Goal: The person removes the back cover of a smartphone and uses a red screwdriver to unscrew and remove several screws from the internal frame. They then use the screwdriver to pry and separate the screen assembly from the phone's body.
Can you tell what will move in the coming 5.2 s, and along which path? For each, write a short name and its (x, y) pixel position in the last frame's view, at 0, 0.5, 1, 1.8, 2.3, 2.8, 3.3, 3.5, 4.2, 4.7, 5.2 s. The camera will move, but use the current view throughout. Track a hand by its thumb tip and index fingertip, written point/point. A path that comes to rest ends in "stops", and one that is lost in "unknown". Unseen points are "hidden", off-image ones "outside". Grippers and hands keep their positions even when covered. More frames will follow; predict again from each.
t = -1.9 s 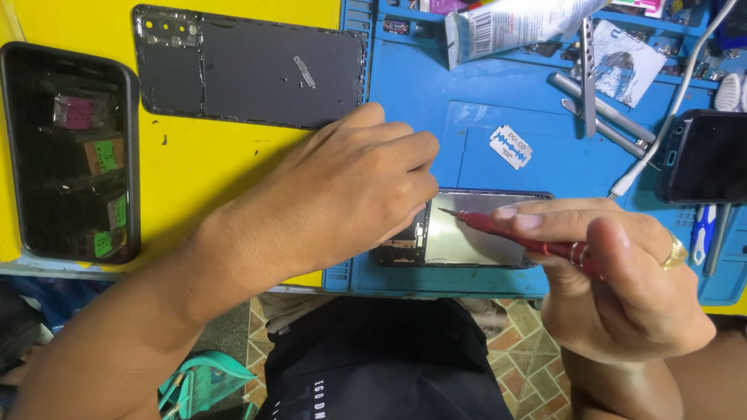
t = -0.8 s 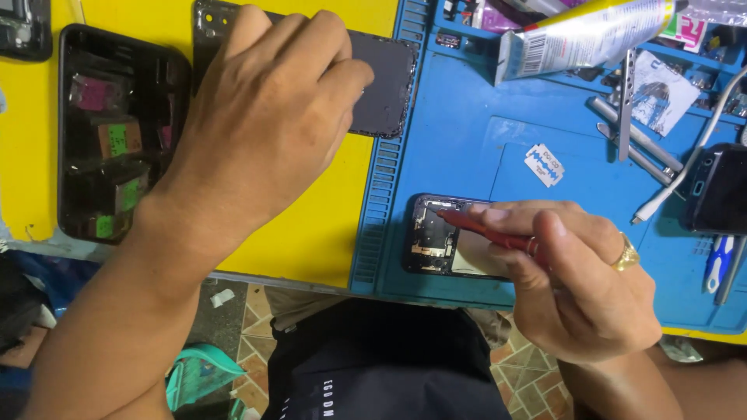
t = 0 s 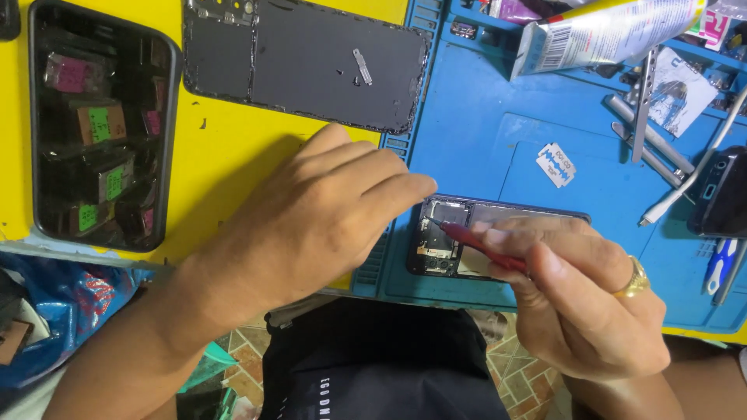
red precision screwdriver: (490, 247) (475, 270) (468, 257) (471, 255) (491, 273) (476, 285) (467, 298) (464, 307) (460, 288) (470, 301) (482, 295)
left hand: (387, 181)/(416, 198) (425, 216)/(436, 203) (419, 208)/(436, 198) (414, 206)/(430, 204) (428, 238)/(417, 224) (414, 189)/(395, 236) (420, 246)/(414, 234) (408, 234)/(417, 228) (420, 241)/(408, 229) (405, 223)/(409, 226) (415, 243)/(401, 243)
right hand: (514, 263)/(540, 249) (424, 320)/(455, 298) (427, 315)/(457, 291) (486, 289)/(483, 282) (540, 296)/(558, 284) (513, 289)/(526, 283) (456, 341)/(446, 326) (461, 344)/(445, 340) (425, 348)/(450, 317) (445, 342)/(461, 338) (520, 290)/(530, 303)

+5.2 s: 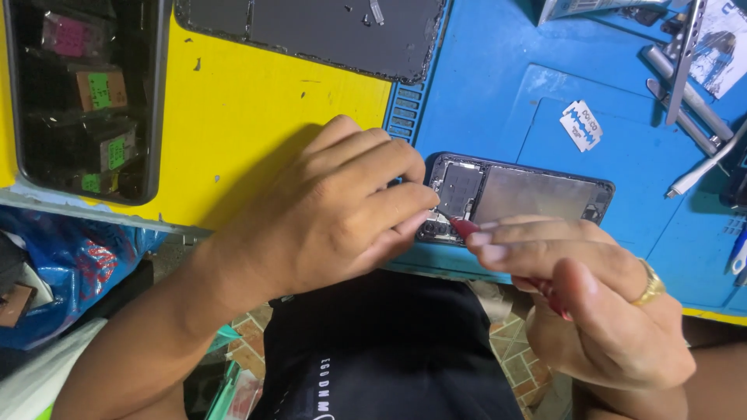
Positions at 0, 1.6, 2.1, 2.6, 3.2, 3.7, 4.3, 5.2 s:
red precision screwdriver: (504, 259) (510, 294) (507, 287) (487, 293) (467, 305) (481, 305) (483, 286) (516, 274)
left hand: (431, 205)/(417, 204) (449, 181)/(426, 229) (379, 93)/(399, 107) (310, 10)/(293, 29) (415, 197)/(401, 185) (418, 222)/(406, 235) (416, 230)/(407, 233) (430, 217)/(402, 244)
right hand: (542, 259)/(567, 260) (510, 291)/(555, 297) (508, 291)/(549, 290) (483, 307)/(513, 303) (482, 347)/(437, 337) (436, 353)/(451, 348) (494, 325)/(490, 312) (546, 288)/(577, 279)

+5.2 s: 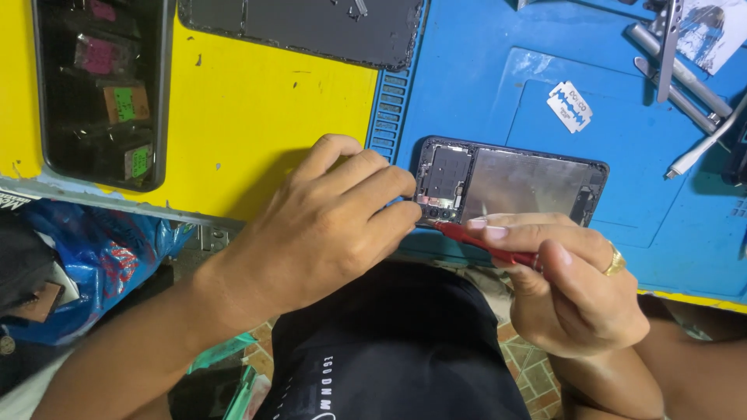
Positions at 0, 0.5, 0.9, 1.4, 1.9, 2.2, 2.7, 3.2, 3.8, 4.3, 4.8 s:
red precision screwdriver: (496, 247) (510, 250) (534, 267) (496, 255) (461, 263) (450, 261) (449, 262) (480, 271) (608, 287) (608, 253) (717, 227)
left hand: (413, 195)/(387, 223) (408, 201)/(393, 215) (418, 214)/(404, 216) (373, 214)/(328, 188) (405, 213)/(363, 215) (401, 202)/(384, 199) (400, 202)/(386, 199) (403, 217)/(389, 211) (391, 172)/(388, 179) outside outside
right hand: (530, 263)/(551, 244) (532, 252)/(587, 239) (564, 280)/(651, 274) (506, 262)/(549, 256) (491, 311)/(471, 284) (447, 314)/(438, 303) (460, 309)/(441, 312) (494, 273)/(519, 270) (600, 305)/(617, 269) (621, 259)/(744, 247) (735, 229)/outside

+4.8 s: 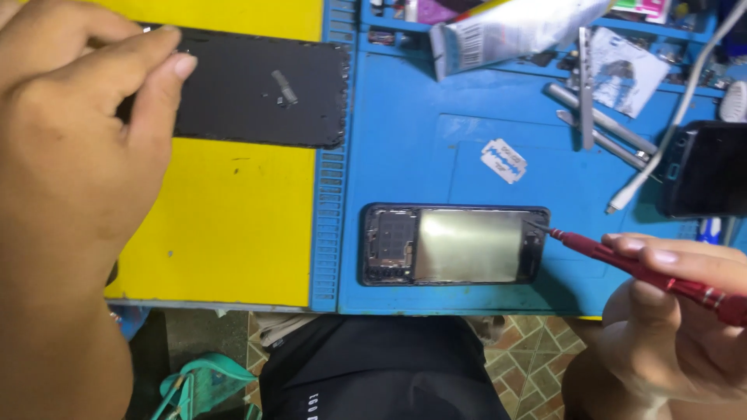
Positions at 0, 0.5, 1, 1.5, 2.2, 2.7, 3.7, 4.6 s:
red precision screwdriver: (644, 271) (657, 260) (624, 251) (617, 242) (620, 244) (629, 240) (640, 257) (634, 262)
right hand: (659, 273)/(691, 276) (643, 254)/outside (585, 261)/(672, 260) (607, 244)/(636, 244) (615, 260)/(630, 244) (622, 239)/(650, 233) (629, 282)/(646, 279) (616, 257)/(716, 263)

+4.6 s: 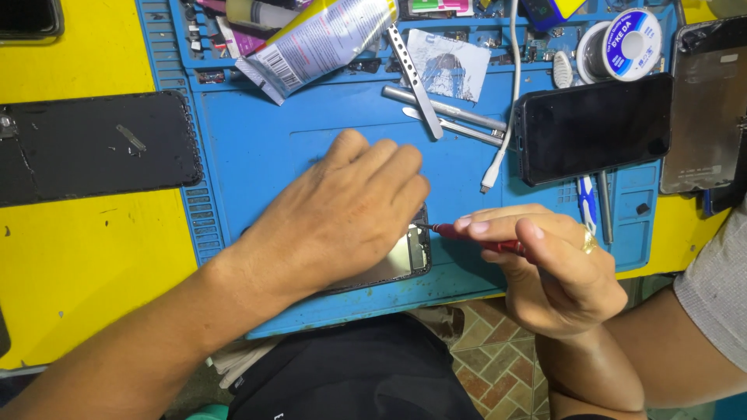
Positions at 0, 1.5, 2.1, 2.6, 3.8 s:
red precision screwdriver: (484, 239) (471, 262) (506, 264) (498, 260) (482, 253)
left hand: (403, 177)/(392, 209) (398, 206)/(382, 244) (428, 213)/(411, 252) (424, 200)/(393, 243) (92, 136)/(81, 140)
right hand: (486, 236)/(525, 227) (475, 280)/(472, 273) (498, 251)/(550, 260) (500, 255)/(548, 252) (487, 254)/(501, 244)

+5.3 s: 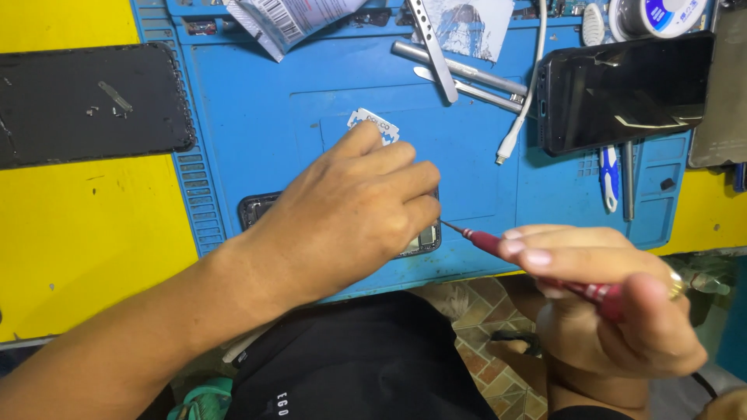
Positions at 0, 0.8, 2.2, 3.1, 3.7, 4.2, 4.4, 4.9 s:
red precision screwdriver: (543, 270) (512, 243) hidden (477, 258) (511, 262) (519, 278) (495, 277) (474, 290)
left hand: (415, 189)/(399, 226) (371, 183)/(347, 197) unknown
right hand: (639, 280)/(537, 273) (524, 250)/(561, 238) (466, 269)/(467, 247) (456, 279)/(475, 240) (528, 265)/(541, 248) (524, 274)/(585, 275) (505, 276)/(534, 266) (485, 295)/(487, 283)

